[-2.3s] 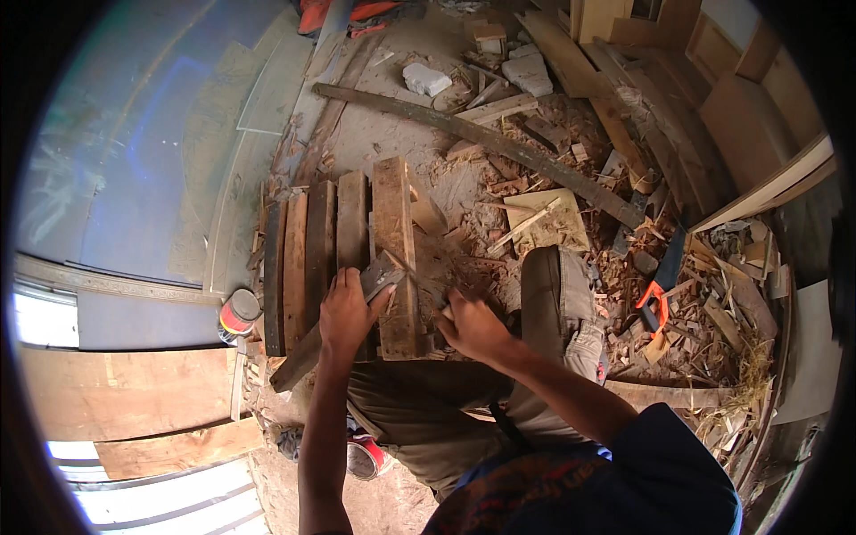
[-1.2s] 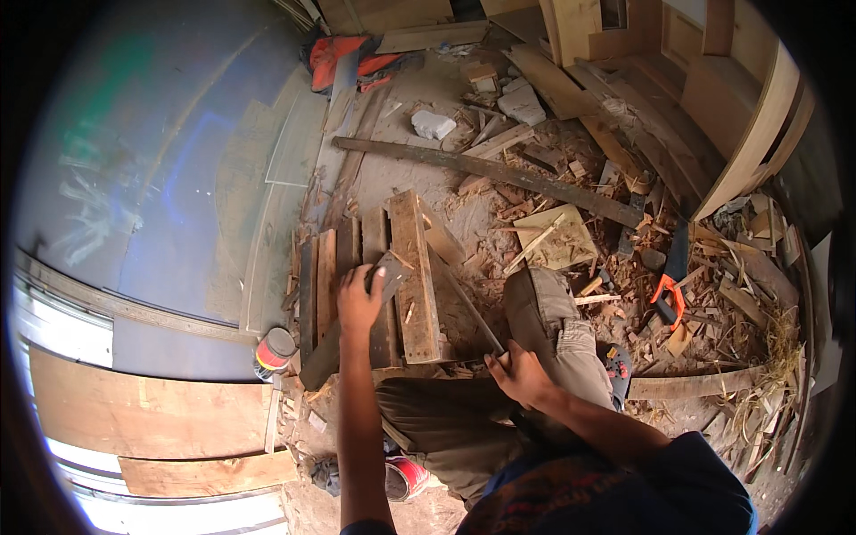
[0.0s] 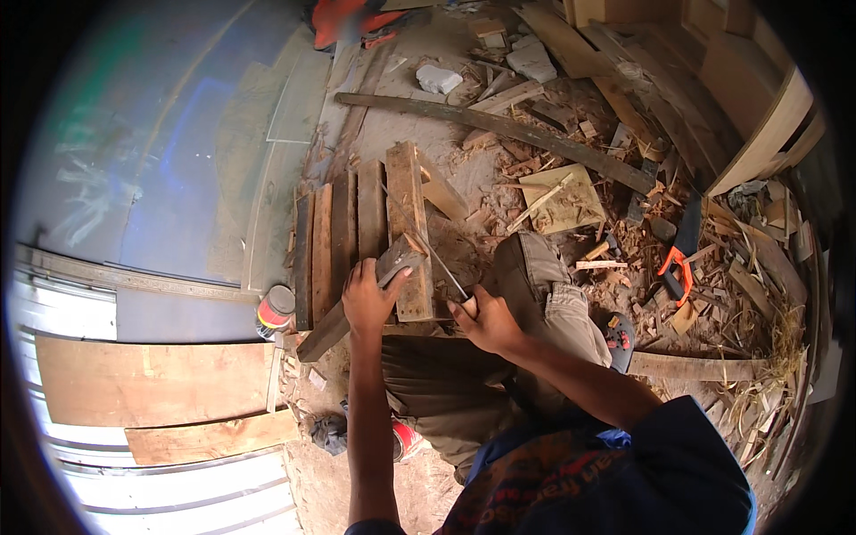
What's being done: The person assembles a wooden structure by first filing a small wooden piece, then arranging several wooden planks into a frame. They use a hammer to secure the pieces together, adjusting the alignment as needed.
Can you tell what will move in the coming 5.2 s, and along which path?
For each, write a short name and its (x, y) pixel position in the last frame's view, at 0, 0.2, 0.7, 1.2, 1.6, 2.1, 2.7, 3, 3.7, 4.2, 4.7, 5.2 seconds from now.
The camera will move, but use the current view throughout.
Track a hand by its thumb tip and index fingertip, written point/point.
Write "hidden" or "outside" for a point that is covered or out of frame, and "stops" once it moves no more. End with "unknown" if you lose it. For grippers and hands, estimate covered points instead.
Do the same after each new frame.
dark wooden plank: (358, 298) (358, 299) (362, 300) (361, 300) (359, 302) (276, 297) (342, 321) (376, 346) (408, 351) (468, 271) (530, 304) (522, 339)
long metal blade tool with wooden handle: (439, 261) (437, 260) (444, 249) (445, 206) (458, 245) (474, 235) (491, 223) (553, 217) (588, 250) (588, 250) hidden hidden
left hand: (407, 271)/(375, 266) (410, 271)/(374, 265) (416, 263)/(377, 257) (414, 269)/(378, 263) (414, 267)/(377, 260) (219, 244)/(230, 246) (233, 311)/(271, 276) (280, 324)/(328, 297) (323, 344)/(346, 313) (326, 356)/(347, 342) (424, 296)/(443, 289) (389, 300)/(415, 289)
right hand: (453, 307)/(472, 309) (448, 301)/(467, 306) (468, 295)/(477, 293) (465, 275)/(472, 275) (475, 297)/(483, 298) (475, 273)/(494, 294) (494, 259)/(500, 269) (547, 238)/(551, 241) (504, 294)/(513, 257) (492, 324)/(496, 313) (530, 329)/(536, 334) (520, 375)/(526, 380)

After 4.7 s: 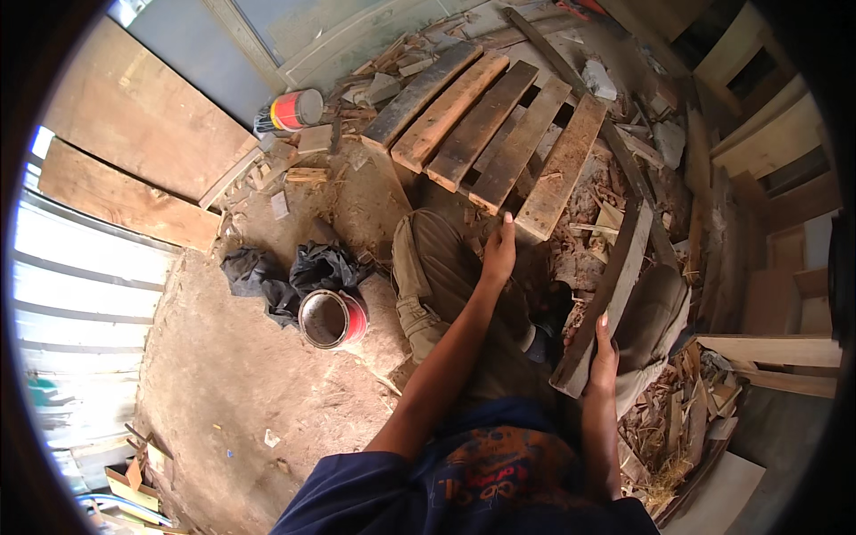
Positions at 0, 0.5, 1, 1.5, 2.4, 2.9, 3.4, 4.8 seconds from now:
dark wooden plank: (610, 294) (594, 316) (556, 289) (553, 284) (549, 270) (491, 82) (472, 97) (563, 56)
slatted wooden stool: (484, 136) (479, 118) (455, 98) (407, 103) (392, 144) (389, 151) (381, 135) (405, 144)
left hand: (507, 212)/(504, 220) (476, 187)/(484, 198) (452, 101)/(445, 102) (347, 65)/(363, 66) (319, 207)/(340, 177) (347, 224)/(371, 211) (397, 178)/(404, 176) (447, 159)/(411, 143)
right hand: (605, 313)/(584, 320) (583, 344)/(561, 351) (538, 319)/(530, 325) (538, 312)/(531, 318) (532, 306)/(528, 311) (495, 72)/(504, 102) (463, 111)/(499, 105) (521, 112)/(541, 100)

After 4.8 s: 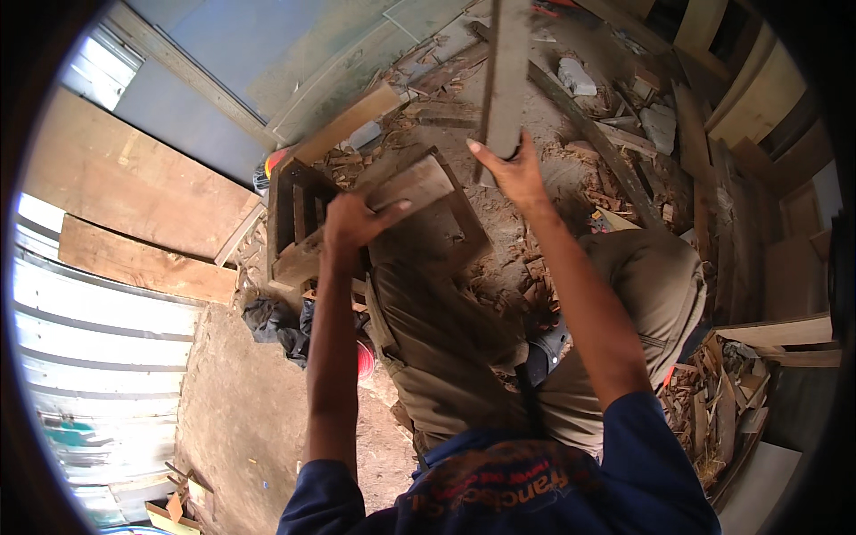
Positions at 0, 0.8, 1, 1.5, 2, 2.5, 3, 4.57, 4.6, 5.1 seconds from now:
dark wooden plank: (506, 74) (402, 134) (398, 130) (407, 136) (347, 138) (305, 156) (301, 175) (495, 205) (496, 205) (530, 176)
slatted wooden stool: (368, 201) (319, 194) (316, 194) (318, 179) (318, 179) (318, 179) (318, 179) (378, 185) stops
left hand: (408, 208)/(378, 195) (307, 112)/(300, 127) (307, 109)/(299, 126) (345, 101)/(321, 65) (285, 99)/(279, 82) (220, 155)/(219, 147) (234, 176)/(221, 162) (496, 185)/(459, 144) (497, 186)/(459, 146) (318, 235)/(302, 235)
right hand: (471, 146)/(498, 124) (436, 213)/(446, 178) (438, 206)/(447, 169) (445, 204)/(449, 171) (478, 175)/(482, 174) (397, 159)/(395, 158) (391, 171)/(396, 171) (479, 215)/(497, 195) (481, 218)/(498, 198) (516, 152)/(528, 149)

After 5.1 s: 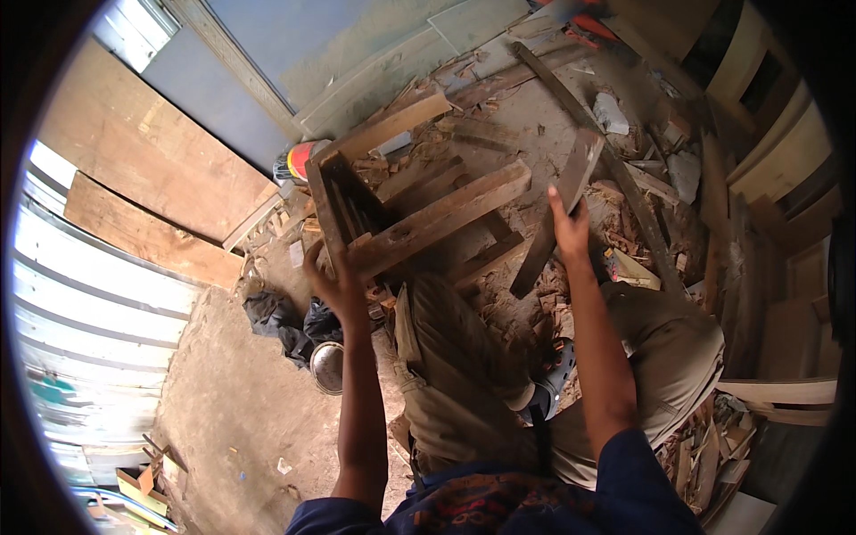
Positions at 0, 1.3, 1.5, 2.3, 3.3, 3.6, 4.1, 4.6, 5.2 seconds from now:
dark wooden plank: (559, 214) (560, 257) (555, 280) (612, 262) (649, 258) (645, 233) (639, 211) (644, 192) (582, 247)
slatted wooden stool: (408, 203) (438, 150) (456, 142) (514, 160) (526, 176) (528, 174) (520, 211) (515, 215) (513, 187)
left hand: (339, 246)/(321, 242) (445, 76)/(430, 72) (506, 97)/(475, 80) (627, 209)/(595, 161) (430, 152)/(415, 160) (460, 155)/(433, 174) (426, 211)/(414, 229) (396, 212)/(399, 247) (401, 166)/(417, 180)
right hand: (551, 188)/(561, 186) (551, 240)/(561, 234) (558, 255)/(567, 252) (584, 264)/(605, 261) (666, 216)/(651, 217) (638, 178)/(636, 182) (635, 196)/(622, 196) (634, 180)/(645, 182) (545, 255)/(561, 234)

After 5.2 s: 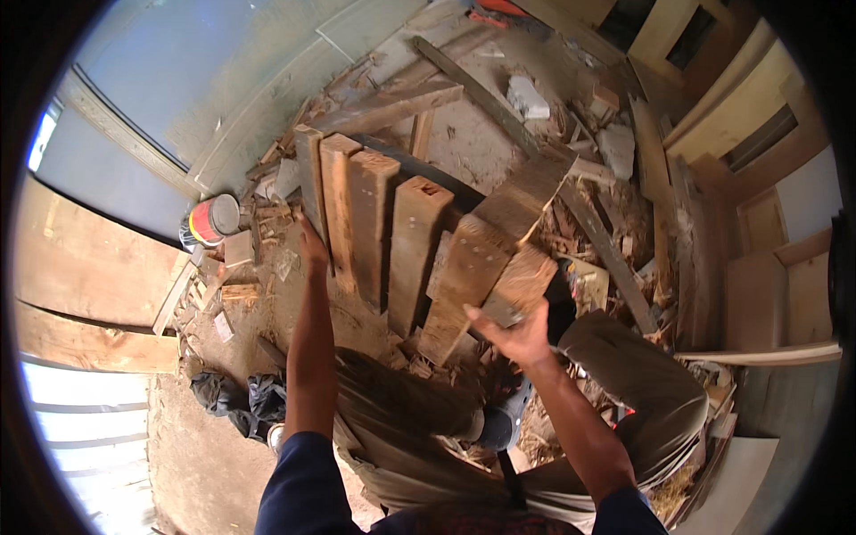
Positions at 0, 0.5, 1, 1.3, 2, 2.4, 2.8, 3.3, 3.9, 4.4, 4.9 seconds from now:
dark wooden plank: (514, 297) (466, 312) (547, 328) (543, 328) (436, 233) (437, 242) (430, 236) (438, 247) (408, 251) (413, 253) (417, 259)
slatted wooden stool: (421, 221) (390, 240) (402, 257) (407, 255) (407, 249) (409, 239) (405, 256) stops
left hand: (296, 217)/(318, 223) (284, 264)/(310, 249) (305, 251)/(294, 233) (388, 265)/(374, 262) (385, 276)/(376, 273) (416, 276)/(406, 266) (407, 222)/(389, 225) (423, 220)/(409, 229) (378, 248)/(358, 222) (383, 243)/(365, 221) (382, 242)/(362, 217)
right hand: (470, 318)/(485, 285) (416, 392)/(428, 349) (549, 295)/(562, 284) (544, 294)/(563, 287) (432, 256)/(447, 225) (454, 275)/(468, 242) (467, 290)/(479, 270) (484, 279)/(488, 257) (497, 284)/(483, 252) (500, 277)/(486, 258) (501, 272)/(487, 261)

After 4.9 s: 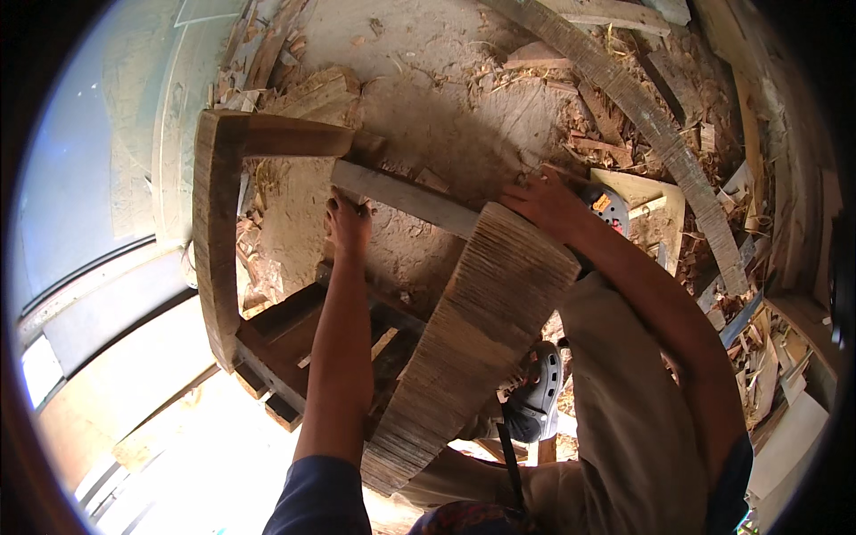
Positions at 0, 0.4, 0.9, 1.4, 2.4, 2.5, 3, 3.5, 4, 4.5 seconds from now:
left hand: (365, 202)/(329, 184) (373, 201)/(339, 178) (360, 195)/(321, 167) (370, 199)/(334, 172) (370, 199)/(333, 173) (371, 199)/(332, 174) (357, 190)/(329, 175) (340, 174)/(339, 173) (334, 177)/(336, 174) (328, 179)/(327, 177)
right hand: (525, 211)/(502, 197) (540, 235)/(508, 199) (541, 247)/(502, 200) (535, 249)/(495, 197) (532, 249)/(505, 198) (532, 250)/(505, 198) (531, 248)/(502, 199) (530, 240)/(504, 200) (520, 253)/(503, 207) (526, 249)/(493, 213)

